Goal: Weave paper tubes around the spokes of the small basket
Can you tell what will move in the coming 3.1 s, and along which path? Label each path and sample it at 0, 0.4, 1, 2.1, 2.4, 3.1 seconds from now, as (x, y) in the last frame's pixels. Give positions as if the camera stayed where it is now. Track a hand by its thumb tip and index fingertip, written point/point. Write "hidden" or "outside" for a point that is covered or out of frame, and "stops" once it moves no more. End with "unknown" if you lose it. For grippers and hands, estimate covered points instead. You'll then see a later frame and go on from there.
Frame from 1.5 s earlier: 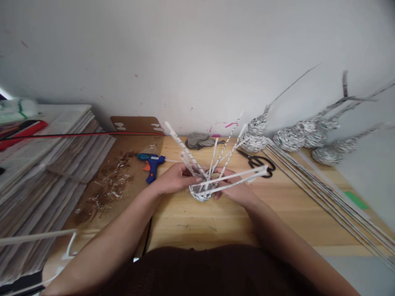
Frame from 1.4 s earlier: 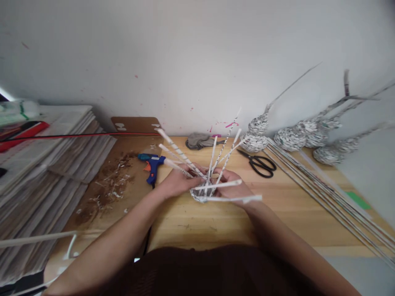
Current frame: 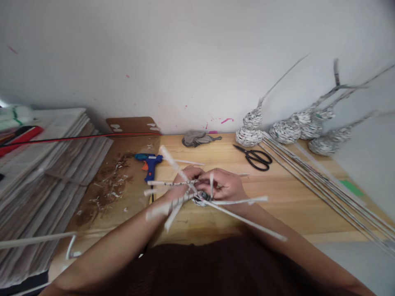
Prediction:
left hand: (202, 182)/(203, 186) (200, 170)/(197, 172) unknown
right hand: (198, 187)/(197, 183) (195, 197)/(200, 173) (209, 170)/(207, 171) (200, 175)/(198, 167) (205, 167)/(201, 166) (205, 166)/(206, 167)

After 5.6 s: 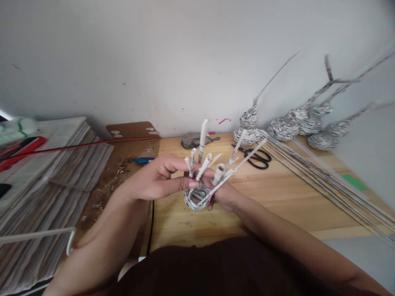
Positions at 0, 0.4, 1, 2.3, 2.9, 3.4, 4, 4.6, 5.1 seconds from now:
left hand: (199, 185)/(210, 185) (200, 179)/(215, 173) (204, 180)/(205, 158) (206, 175)/(203, 171) (205, 174)/(202, 175) (200, 172)/(200, 173) (202, 170)/(197, 167) (200, 165)/(198, 164) (200, 168)/(201, 167)

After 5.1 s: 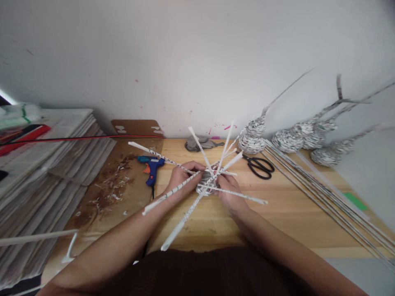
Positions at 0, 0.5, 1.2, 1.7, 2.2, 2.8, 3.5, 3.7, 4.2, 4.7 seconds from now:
left hand: (204, 173)/(205, 171) (200, 169)/(203, 171) (204, 173)/(208, 170) (207, 176)/(206, 175) (209, 178)/(206, 178) (207, 177)/(207, 177) (201, 174)/(202, 174) (203, 175)/(202, 175) (203, 180)/(204, 180) (202, 183)/(205, 181)
right hand: (212, 172)/(210, 170) (201, 185)/(204, 171) (210, 173)/(205, 168) (212, 172)/(209, 172) (212, 172)/(208, 173) (208, 174)/(209, 172) (200, 190)/(198, 185) (198, 195)/(201, 191) (196, 196)/(197, 185) (209, 207)/(197, 200)

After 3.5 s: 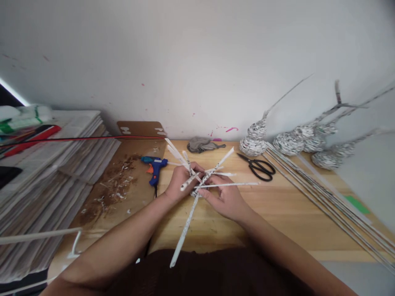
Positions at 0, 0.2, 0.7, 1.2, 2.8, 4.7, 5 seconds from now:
left hand: (203, 175)/(203, 175) (205, 176)/(204, 176) (205, 180)/(206, 180) (203, 183)/(206, 182) unknown
right hand: (202, 190)/(200, 185) (200, 194)/(202, 191) (198, 196)/(199, 185) (211, 205)/(199, 199) (216, 177)/(215, 169) (217, 176)/(213, 175) (215, 180)/(212, 179)

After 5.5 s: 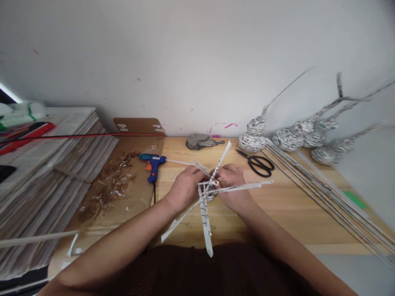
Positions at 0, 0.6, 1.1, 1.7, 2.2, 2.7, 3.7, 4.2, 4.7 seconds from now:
right hand: (214, 178)/(210, 180) (214, 180)/(209, 178) (213, 183)/(212, 177) (214, 182)/(211, 185) (214, 181)/(211, 184) (210, 185)/(210, 190) (214, 181)/(211, 180) (197, 199)/(205, 164) (196, 198)/(200, 173)

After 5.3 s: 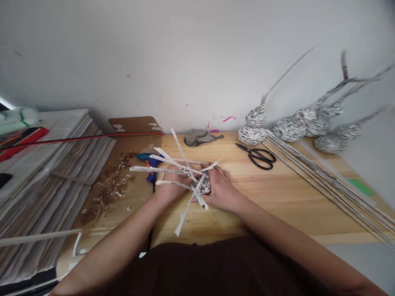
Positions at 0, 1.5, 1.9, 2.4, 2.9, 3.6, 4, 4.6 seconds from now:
right hand: (193, 200)/(199, 166) (208, 170)/(205, 168) (207, 171)/(206, 170) (208, 172)/(205, 171) (206, 178)/(206, 175) (208, 183)/(208, 181) (208, 183)/(209, 182) (206, 186)/(207, 184)

